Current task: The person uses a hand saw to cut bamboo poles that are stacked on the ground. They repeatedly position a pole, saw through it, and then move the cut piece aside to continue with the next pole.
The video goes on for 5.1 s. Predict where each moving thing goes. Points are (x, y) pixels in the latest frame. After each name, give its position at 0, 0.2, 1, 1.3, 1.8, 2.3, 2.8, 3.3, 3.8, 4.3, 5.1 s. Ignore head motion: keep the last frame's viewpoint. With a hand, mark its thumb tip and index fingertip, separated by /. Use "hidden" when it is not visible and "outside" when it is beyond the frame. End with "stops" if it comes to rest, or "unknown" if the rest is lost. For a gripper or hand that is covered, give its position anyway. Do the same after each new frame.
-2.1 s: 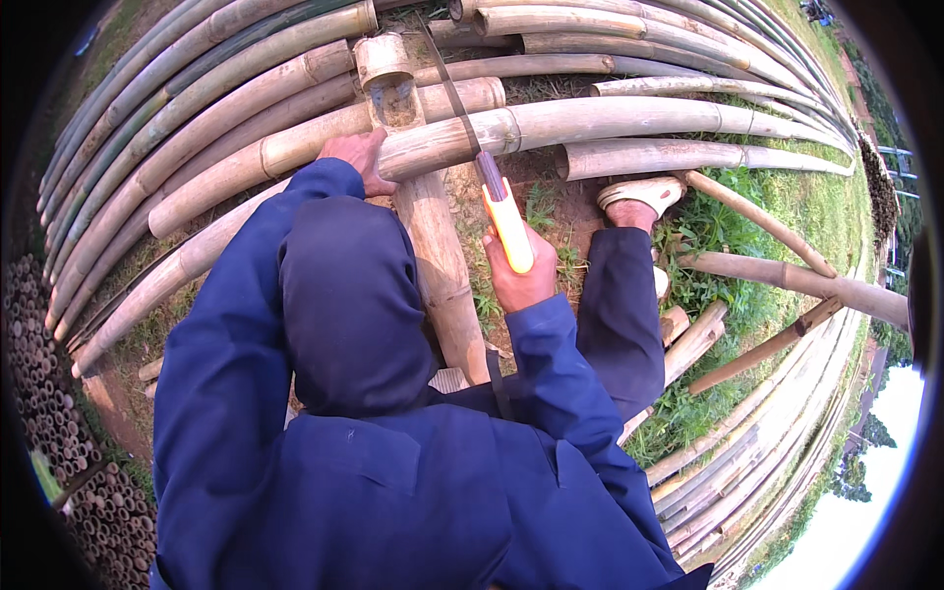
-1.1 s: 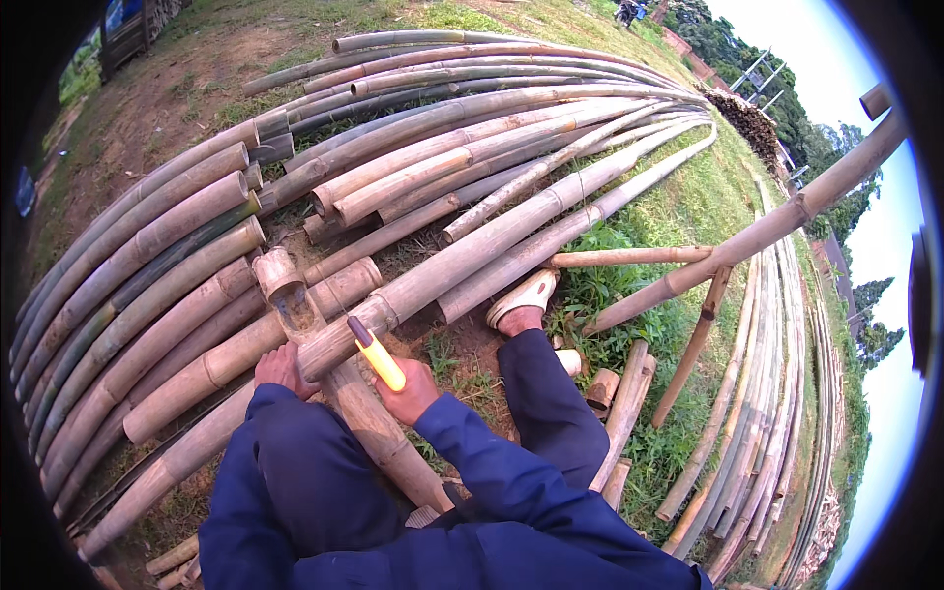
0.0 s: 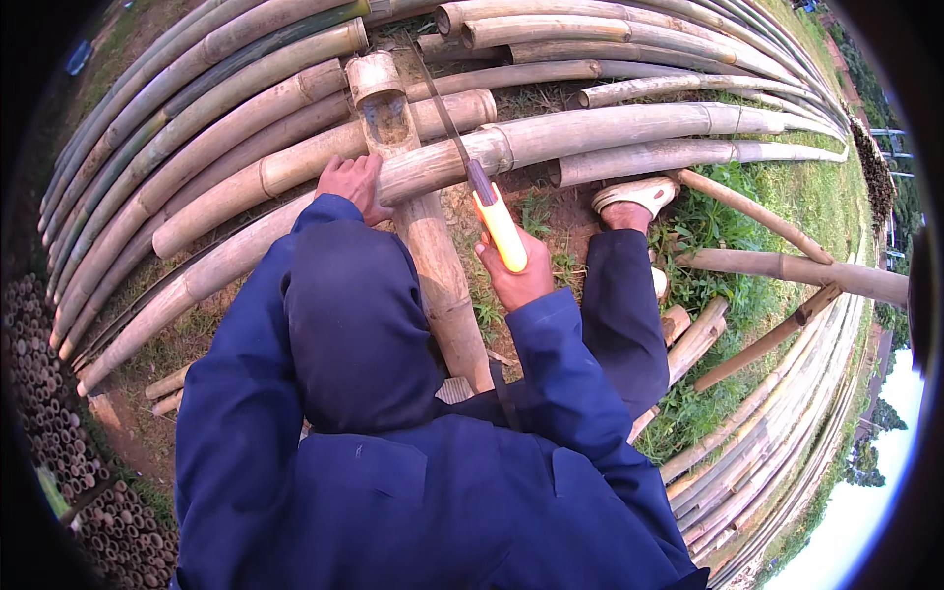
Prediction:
hand saw with yellow-orange handle: (479, 180) (528, 327) (475, 172) (528, 332) (528, 332) (518, 318) (503, 293) (520, 309) (510, 301) (511, 290) (482, 198)
right hand: (483, 254)/(491, 250) (525, 377)/(529, 348) (481, 242)/(488, 239) (524, 378)/(528, 355) (524, 377)/(526, 348) (518, 368)/(522, 349) (502, 342)/(508, 321) (518, 362)/(524, 328) (506, 348)/(509, 328) (507, 344)/(513, 330) (488, 267)/(496, 262)

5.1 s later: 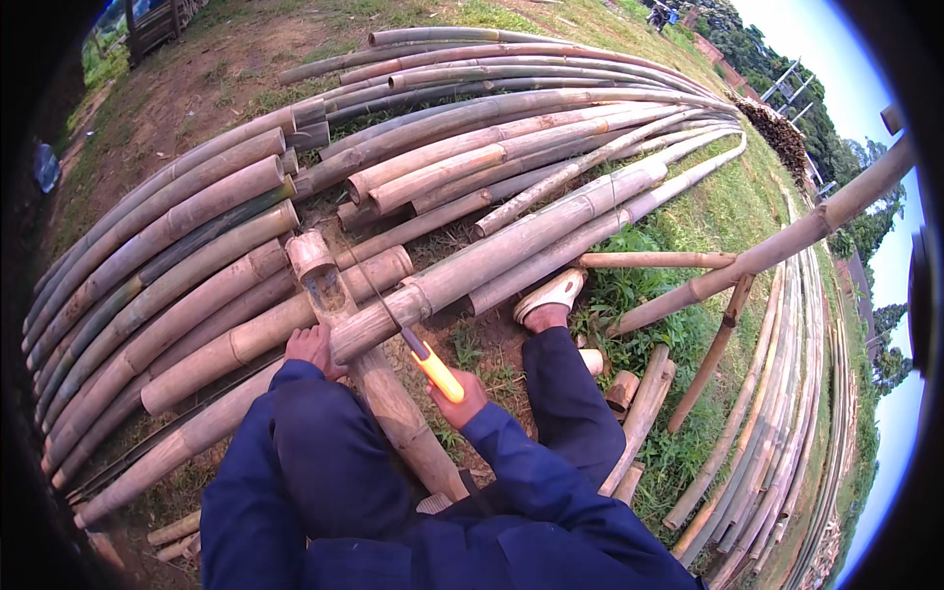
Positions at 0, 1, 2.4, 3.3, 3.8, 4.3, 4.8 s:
hand saw with yellow-orange handle: (415, 344) (416, 330) (425, 355) (469, 417) (476, 438) (653, 455) (619, 501)
long pale bamboo pole: (358, 332) (351, 320) (343, 324) (338, 324) (338, 323) (343, 322) (219, 341)
left hand: (342, 370)/(321, 330) (336, 357)/(328, 326) (331, 356)/(326, 325) (331, 357)/(326, 329) (330, 354)/(326, 325) (334, 353)/(321, 312) (303, 314)/(285, 268)
right hand: (432, 398)/(439, 392) (435, 395)/(439, 390) (441, 412)/(442, 401) (477, 456)/(475, 440) (493, 483)/(492, 472) (632, 517)/(640, 506) (607, 510)/(610, 504)

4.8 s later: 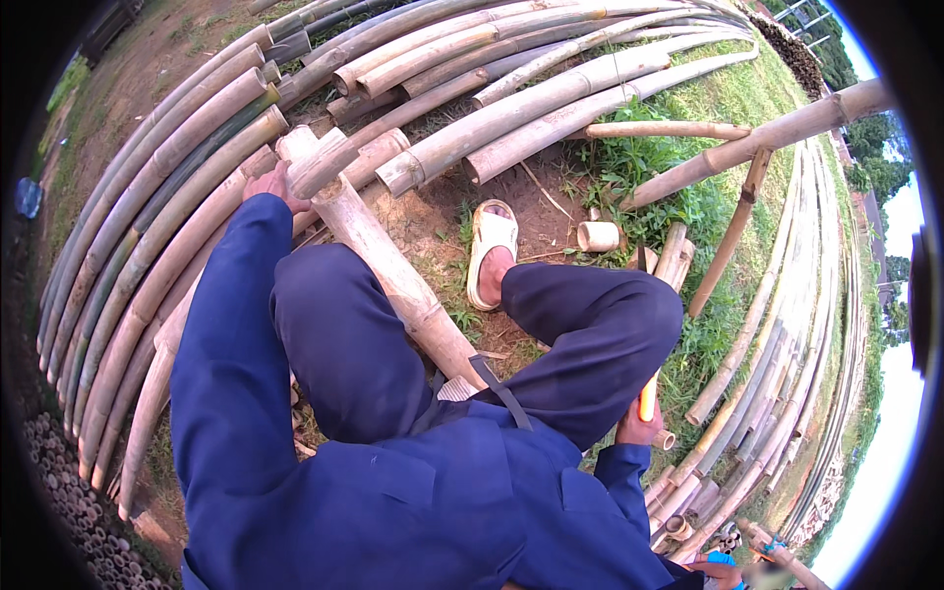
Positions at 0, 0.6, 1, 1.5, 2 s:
hand saw with yellow-orange handle: (647, 386) (628, 342) hidden hidden hidden
long pale bamboo pole: (224, 254) (248, 239) (265, 230) (265, 230) (233, 288)
left hand: (307, 207)/(285, 167) (332, 118)/(333, 85) (256, 172)/(257, 171) (300, 233)/(293, 226) (330, 374)/(322, 374)
right hand: (636, 396)/(639, 389) (615, 379)/(617, 380) (600, 391)/(603, 387) (529, 138)/(527, 133) (353, 156)/(367, 163)

